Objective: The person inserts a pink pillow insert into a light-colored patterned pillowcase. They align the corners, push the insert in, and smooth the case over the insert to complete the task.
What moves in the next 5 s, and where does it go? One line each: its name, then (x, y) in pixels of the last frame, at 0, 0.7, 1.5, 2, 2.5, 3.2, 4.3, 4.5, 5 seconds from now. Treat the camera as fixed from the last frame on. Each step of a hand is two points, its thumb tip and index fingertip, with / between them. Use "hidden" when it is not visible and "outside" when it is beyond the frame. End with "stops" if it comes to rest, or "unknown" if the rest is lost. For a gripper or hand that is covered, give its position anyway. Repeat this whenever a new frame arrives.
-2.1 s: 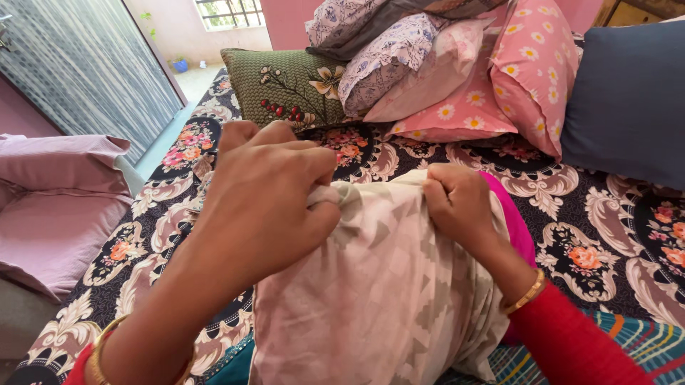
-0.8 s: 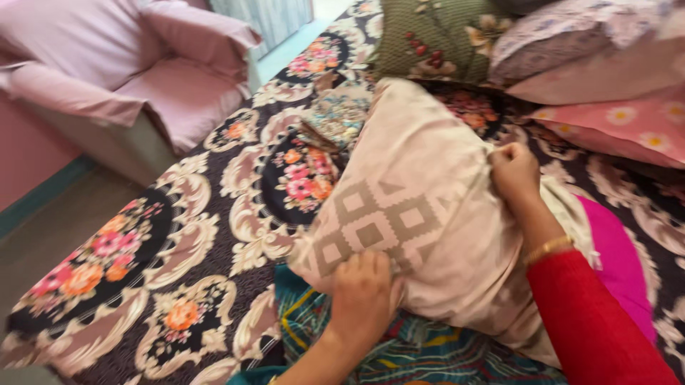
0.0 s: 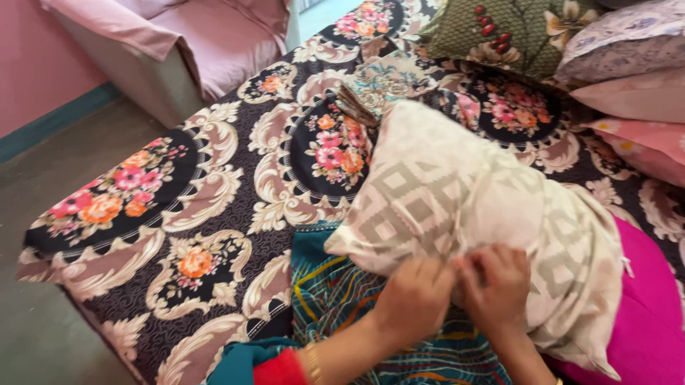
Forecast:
cream patterned pillowcase: (482, 214) (488, 214) (489, 219) (490, 214) (526, 221) (609, 185) (521, 225) (496, 234) (520, 259)
bright pink pillow insert: (648, 310) (662, 314) (644, 313) outside outside outside outside outside outside
left hand: (440, 292)/(444, 272) (381, 247)/(387, 241) (392, 259)/(398, 270) (481, 288)/(477, 282) (541, 270)/(544, 237) (646, 123)/(645, 118) (638, 333)/(628, 322) (624, 317)/(616, 308) (420, 171)/(400, 163)
right hand: (464, 255)/(476, 263) (432, 255)/(460, 243) (411, 254)/(415, 252) (588, 263)/(621, 272) (662, 310)/(665, 320) outside (602, 339)/(592, 316) (591, 335)/(579, 321) (666, 322)/(626, 300)

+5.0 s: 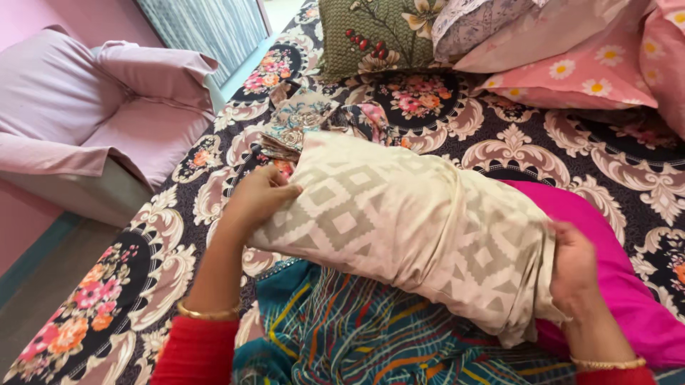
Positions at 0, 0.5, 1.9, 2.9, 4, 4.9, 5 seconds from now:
cream patterned pillowcase: (412, 225) (398, 217) (443, 228) (458, 254) (457, 151) (461, 106) (461, 106)
bright pink pillow insert: (605, 273) (573, 256) (622, 244) (658, 327) (619, 288) (436, 207) (441, 211)
left hand: (297, 187)/(282, 187) (362, 198)/(357, 195) (417, 271)/(399, 241) (401, 260)/(395, 250) (473, 149)/(445, 137) (376, 194)/(376, 183) (402, 206)/(380, 176)
right hand: (542, 225)/(514, 220) (478, 251)/(457, 257) (621, 293)/(633, 306) (665, 333)/(678, 317) (589, 299)/(632, 320) (494, 220)/(533, 187) (489, 227)/(497, 197)

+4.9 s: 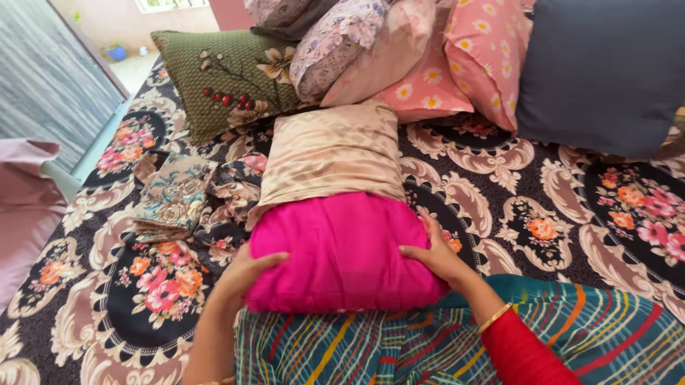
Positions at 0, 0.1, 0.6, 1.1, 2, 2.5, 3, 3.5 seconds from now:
cream patterned pillowcase: (334, 155) (334, 155) (334, 155) (348, 182) (326, 176) (329, 209) (327, 201) (326, 221)
bright pink pillow insert: (345, 251) (351, 252) (358, 248) (406, 291) (347, 281) (348, 321) (340, 320) (326, 342)
left hand: (285, 257)/(283, 243) (315, 258)/(285, 235) (323, 260)/(330, 254) (369, 276)/(367, 277) (320, 214)/(325, 197) (348, 267)/(344, 248) (241, 256)/(246, 239) (241, 312)/(237, 304)
right hand: (398, 245)/(419, 204) (396, 252)/(394, 221) (348, 248)/(377, 221) (403, 223)/(411, 230) (389, 276)/(378, 256) (399, 283)/(386, 280) (416, 260)/(413, 254) (409, 294)/(422, 291)

